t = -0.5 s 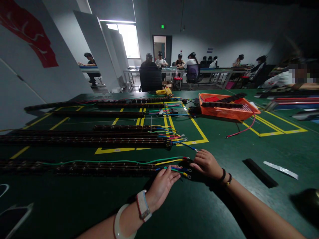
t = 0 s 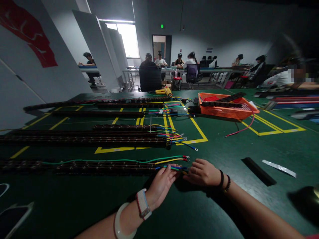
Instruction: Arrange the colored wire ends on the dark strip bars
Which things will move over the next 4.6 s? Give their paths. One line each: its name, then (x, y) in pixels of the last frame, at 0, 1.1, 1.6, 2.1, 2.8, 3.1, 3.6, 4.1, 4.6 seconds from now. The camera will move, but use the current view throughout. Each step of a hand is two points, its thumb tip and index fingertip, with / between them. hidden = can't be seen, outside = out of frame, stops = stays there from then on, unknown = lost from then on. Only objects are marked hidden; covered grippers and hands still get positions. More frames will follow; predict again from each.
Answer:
yellow wire with red terminal: (169, 161) (169, 161) (169, 161) (169, 161) (164, 164) (163, 165) (160, 165) (170, 169) (169, 167)
blue wires with ring terminals: (174, 168) (174, 171) (167, 169) (167, 169) (163, 168) (161, 168) (164, 168) (169, 167) (169, 169)
left hand: (171, 164)/(176, 165) (171, 164)/(178, 169) (181, 174)/(187, 182) (181, 174)/(188, 186) (182, 176)/(187, 184) (175, 167)/(184, 171) (169, 164)/(170, 164) (168, 163)/(173, 164) (168, 163)/(176, 163)
right hand: (186, 177)/(192, 177) (185, 178)/(191, 177) (184, 179)/(188, 179) (186, 159)/(186, 157) (170, 171)/(174, 167) (172, 165)/(174, 165) (171, 170)/(167, 166) (175, 167)/(179, 164) (178, 172)/(177, 170)

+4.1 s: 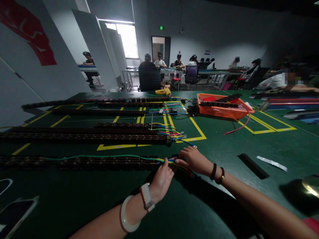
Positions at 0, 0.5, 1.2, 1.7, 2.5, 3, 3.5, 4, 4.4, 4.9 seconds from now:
yellow wire with red terminal: (171, 163) (171, 162) (175, 164) (175, 163) (174, 163) (174, 160) (172, 155) stops
green wire with yellow terminal: hidden hidden hidden hidden hidden hidden (177, 163) (176, 163) (177, 163) (171, 160)
blue wires with ring terminals: (170, 161) (171, 163) (177, 163) (177, 162) (176, 161) (178, 160) (178, 160) (177, 161) (176, 161) (177, 167)
left hand: (170, 158)/(174, 159) (169, 158)/(177, 158) (170, 159)/(176, 161) (170, 159)/(176, 161) (172, 160)/(176, 160) (173, 159)/(176, 159) (172, 159)/(176, 161) (172, 158)/(177, 160) (173, 159)/(177, 160) (172, 161)/(178, 167)
right hand: (176, 162)/(180, 160) (178, 167)/(178, 165) (192, 178)/(200, 174) (190, 184)/(196, 188) (184, 151)/(190, 156) (188, 177)/(193, 171) (187, 155)/(194, 161) (188, 157)/(195, 162) (186, 174)/(192, 173) (185, 160)/(190, 164)

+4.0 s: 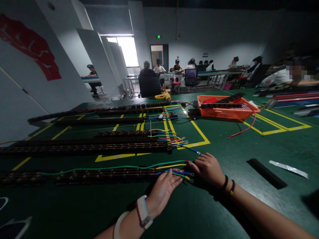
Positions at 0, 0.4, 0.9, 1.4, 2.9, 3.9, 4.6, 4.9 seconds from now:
green wire with yellow terminal: (177, 175) (177, 174) (171, 170) stops
blue wires with ring terminals: (177, 173) (176, 173) (177, 180) (176, 181) (168, 174) (168, 174) (168, 174) (172, 174)
left hand: (172, 168)/(178, 170) (173, 170)/(178, 170) (172, 172)/(180, 178) (172, 172)/(179, 178) (185, 182)/(190, 198) (183, 181)/(185, 187) (189, 193)/(177, 174) (189, 193)/(178, 173)
right hand: (190, 165)/(199, 171) (189, 186)/(196, 185) (187, 169)/(193, 173) (190, 196)/(197, 187) (189, 166)/(195, 174) (187, 181)/(185, 179) (183, 201)/(173, 195) (184, 199)/(173, 194)

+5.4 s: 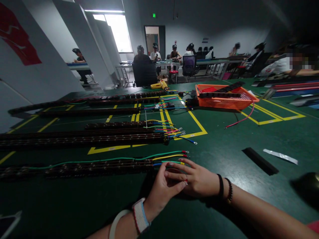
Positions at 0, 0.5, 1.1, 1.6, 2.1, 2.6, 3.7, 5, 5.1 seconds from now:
yellow wire with red terminal: (168, 156) (168, 156) (168, 156) (168, 156) (168, 156) (168, 156) (158, 164) (173, 167) (173, 167)
blue wires with ring terminals: (162, 164) (161, 165) (168, 165) (168, 165) (158, 167) (158, 167) hidden (175, 166) (175, 166)
left hand: (185, 183)/(175, 165) (185, 182)/(172, 161) (185, 183)/(171, 161) (185, 183)/(171, 161) (173, 172)/(175, 164) (182, 178)/(186, 183) (167, 163)/(170, 164) (165, 161)/(174, 163) (165, 161)/(174, 163)
right hand: (180, 189)/(168, 183) (179, 187)/(169, 182) (178, 189)/(169, 185) (178, 189)/(168, 183) (185, 172)/(179, 168) (169, 166)/(166, 154) (169, 166)/(170, 166) (193, 184)/(197, 187) (193, 186)/(198, 190)

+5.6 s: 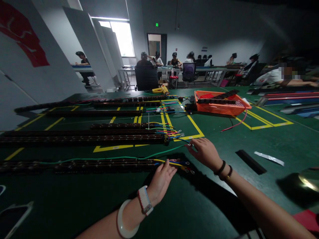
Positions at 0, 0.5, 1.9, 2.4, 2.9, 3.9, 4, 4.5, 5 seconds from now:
yellow wire with red terminal: (173, 163) (173, 162) (168, 154) stops
blue wires with ring terminals: (175, 163) (175, 160) (176, 159) (174, 161) (175, 166) (173, 165) (167, 163) stops
left hand: (169, 160)/(174, 160) (170, 159)/(174, 159) (169, 158)/(173, 159) (170, 159)/(173, 159) (171, 161)/(177, 163) (174, 163)/(177, 165) (177, 164)/(181, 169) (184, 172)/(186, 181) (185, 173)/(186, 181)
right hand: (188, 147)/(191, 148) (181, 147)/(188, 150) (181, 155)/(185, 156) (186, 175)/(193, 169) (184, 158)/(189, 162) (182, 170)/(188, 171) (182, 164)/(188, 167) (179, 169)/(187, 170) (173, 158)/(171, 150)

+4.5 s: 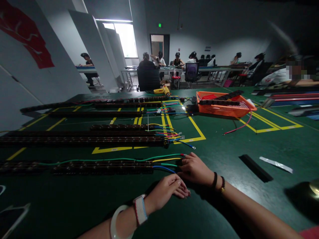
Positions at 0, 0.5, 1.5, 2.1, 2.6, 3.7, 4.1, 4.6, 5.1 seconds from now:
yellow wire with red terminal: (167, 159) (167, 159) (158, 163) (156, 164) (168, 170) (173, 172) (173, 166) (171, 165) (167, 158)
green wire with yellow terminal: (168, 165) (168, 165) hidden hidden hidden hidden hidden hidden (174, 168)
blue wires with ring terminals: (165, 169) (165, 169) hidden hidden (172, 166) (175, 168) (175, 164) stops
left hand: (183, 178)/(185, 187) (184, 179)/(185, 187) (168, 166)/(175, 165) (165, 164)/(167, 163) (166, 162)/(173, 163) (168, 165)/(173, 165) (169, 162)/(172, 162) stops
right hand: (178, 174)/(186, 175) (172, 162)/(170, 153) (167, 165)/(170, 166) (168, 171)/(165, 167) (189, 172)/(192, 172) (182, 147)/(188, 149) (180, 148)/(185, 150) (188, 187)/(192, 178) (185, 158)/(190, 161)

